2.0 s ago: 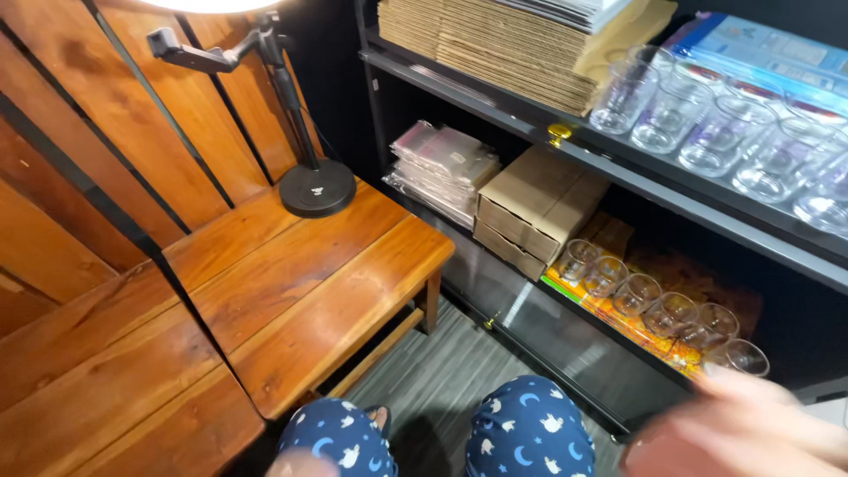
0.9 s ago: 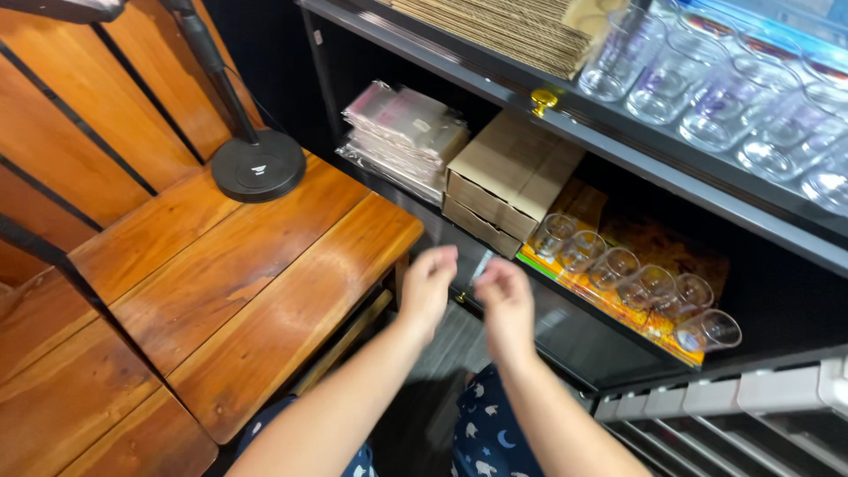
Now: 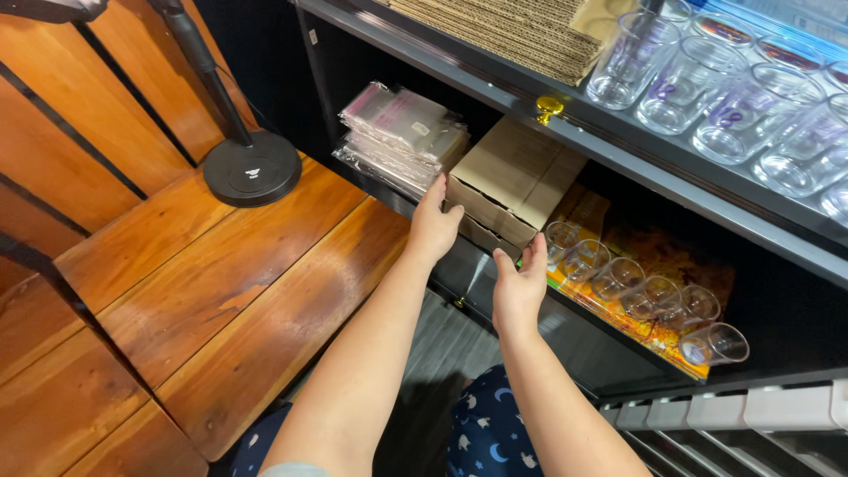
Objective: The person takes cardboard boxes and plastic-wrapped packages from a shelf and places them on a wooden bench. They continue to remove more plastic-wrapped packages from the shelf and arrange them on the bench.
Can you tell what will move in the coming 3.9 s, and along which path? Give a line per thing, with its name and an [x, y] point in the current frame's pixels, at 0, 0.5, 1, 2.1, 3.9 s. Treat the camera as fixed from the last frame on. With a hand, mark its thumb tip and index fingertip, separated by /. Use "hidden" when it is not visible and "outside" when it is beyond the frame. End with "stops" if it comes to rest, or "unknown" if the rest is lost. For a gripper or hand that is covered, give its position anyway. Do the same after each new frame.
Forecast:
brown cardboard box: [514, 178] [511, 178] [511, 183] [123, 248] [124, 276]
left hand: [462, 210]/[443, 176] [463, 214]/[444, 177] [454, 219]/[439, 179] [167, 355]/[112, 351] [169, 314]/[151, 297]
right hand: [497, 254]/[543, 239] [493, 255]/[540, 239] [490, 270]/[539, 245] [246, 312]/[252, 261] [257, 312]/[267, 264]

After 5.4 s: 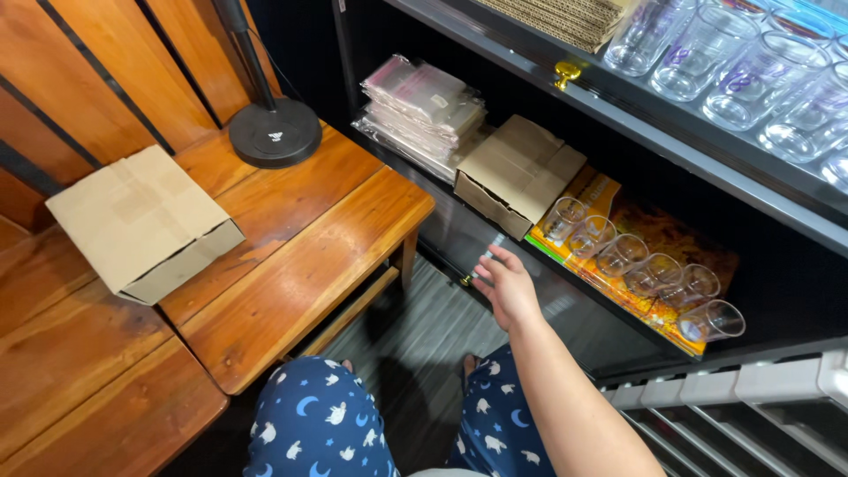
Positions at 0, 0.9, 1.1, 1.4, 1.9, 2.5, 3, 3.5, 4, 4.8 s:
brown cardboard box: [519, 174] [518, 171] [518, 172] [520, 174] [521, 170] [516, 162] [506, 160] [432, 148] [199, 148] [125, 189]
left hand: outside/[429, 467] [474, 197]/[451, 163] [474, 198]/[450, 166] [474, 202]/[456, 173] [476, 204]/[456, 172] [471, 202]/[450, 166] [455, 219]/[434, 176] [396, 244]/[369, 203] [230, 261]/[168, 243] [164, 267]/[80, 263]
right hand: [483, 260]/[492, 248] [501, 241]/[543, 235] [499, 240]/[542, 233] [497, 241]/[537, 233] [496, 242]/[537, 231] [493, 247]/[536, 228] [489, 258]/[531, 233] [452, 252]/[489, 217] [297, 238]/[315, 184] [218, 244]/[230, 187]

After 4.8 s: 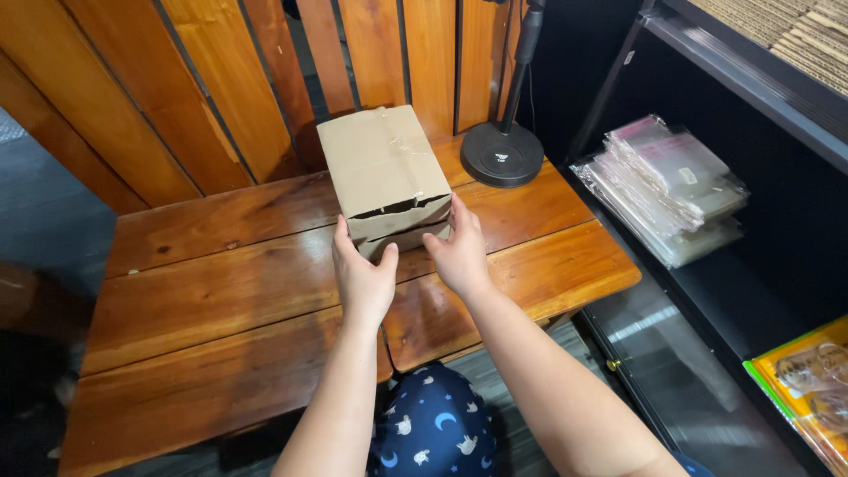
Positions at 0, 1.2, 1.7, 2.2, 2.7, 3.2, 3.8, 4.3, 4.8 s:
small pack of clear plastic bags: [682, 164] [682, 164] [682, 164] [682, 164] [682, 164] [682, 164] [746, 243] stops
stack of plastic bag packs: [660, 199] [660, 199] [660, 199] [713, 189] [698, 198] [710, 227] [726, 271] [715, 267] [718, 278]
left hand: [391, 244]/[337, 216] [458, 244]/[438, 219] [640, 258]/[627, 248] [669, 234]/[643, 230] [672, 255]/[644, 240] [686, 296]/[654, 263] [719, 341]/[686, 307] [722, 337]/[688, 304] [657, 281]/[655, 266]
right hand: [426, 238]/[455, 194] [566, 241]/[572, 226] [649, 277]/[660, 266] [652, 264]/[655, 263] [652, 269]/[658, 274] [666, 299]/[675, 309] [699, 344]/[710, 356] [698, 342]/[706, 355] [691, 309]/[692, 306]

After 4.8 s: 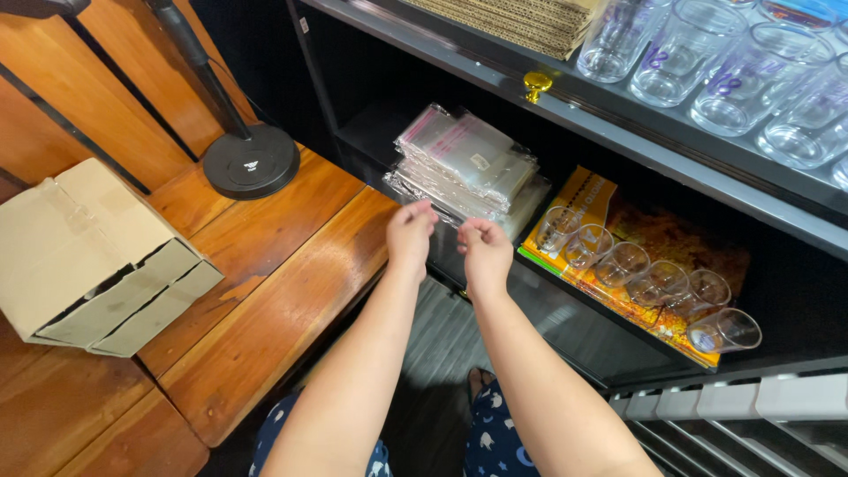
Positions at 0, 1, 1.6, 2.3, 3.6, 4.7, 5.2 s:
small pack of clear plastic bags: [474, 154] [466, 171] [363, 208] [249, 327] [219, 346] [219, 345] [224, 340]
left hand: [431, 216]/[427, 202] [428, 173]/[425, 177] [346, 229]/[341, 227] [233, 353]/[245, 353] [253, 375]/[243, 353] [255, 371]/[243, 349] [261, 361]/[245, 346]
right hand: [464, 227]/[464, 224] [475, 211]/[475, 213] [407, 236]/[409, 239] [316, 324]/[319, 324] [285, 353]/[277, 342] stops

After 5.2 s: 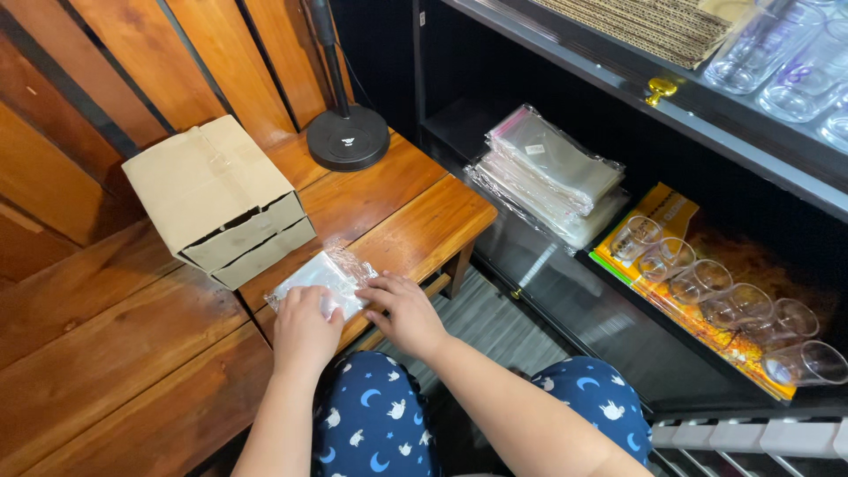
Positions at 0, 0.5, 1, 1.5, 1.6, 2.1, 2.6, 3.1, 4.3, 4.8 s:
long pack of clear plastic bags: [554, 158] [554, 158] [556, 155] [555, 156] [555, 155] [549, 166] [536, 176] [497, 178] [163, 352] [165, 386]
left hand: [339, 314]/[326, 298] [450, 211]/[445, 205] [503, 153]/[475, 136] [513, 160]/[487, 135] [513, 158]/[490, 137] [490, 159]/[474, 155] [482, 174]/[465, 169] [447, 178]/[431, 171] [115, 405]/[88, 411] [118, 439]/[92, 445]
right hand: [364, 314]/[357, 294] [524, 219]/[535, 208] [585, 202]/[603, 204] [578, 199]/[592, 202] [579, 200]/[591, 203] [584, 206]/[585, 211] [581, 216]/[583, 218] [549, 219]/[557, 218] [269, 329]/[270, 317] [259, 363]/[251, 356]

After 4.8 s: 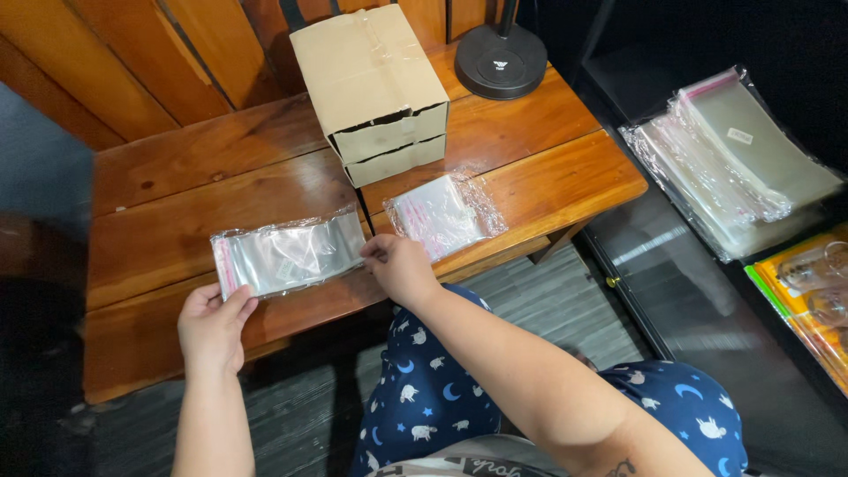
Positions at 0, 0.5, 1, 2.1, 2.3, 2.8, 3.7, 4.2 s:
long pack of clear plastic bags: [290, 256] [295, 258] [297, 257] [348, 245] stops
long pack of clear plastic bags: [757, 142] [757, 142] [757, 142] [757, 142] [757, 143] [747, 143] [723, 144] [734, 150]
left hand: [248, 286]/[228, 284] [255, 301]/[233, 290] [249, 298]/[239, 292] [655, 126]/[651, 117] [673, 120]/[666, 106] [691, 125]/[668, 88] [669, 121]/[638, 99] [684, 126]/[639, 112]
right hand: [367, 262]/[362, 254] [372, 268]/[364, 263] [371, 276]/[363, 263] [785, 204]/[802, 199] [793, 208]/[814, 204] [764, 196]/[793, 197] [750, 194]/[762, 190] [769, 195]/[776, 198]

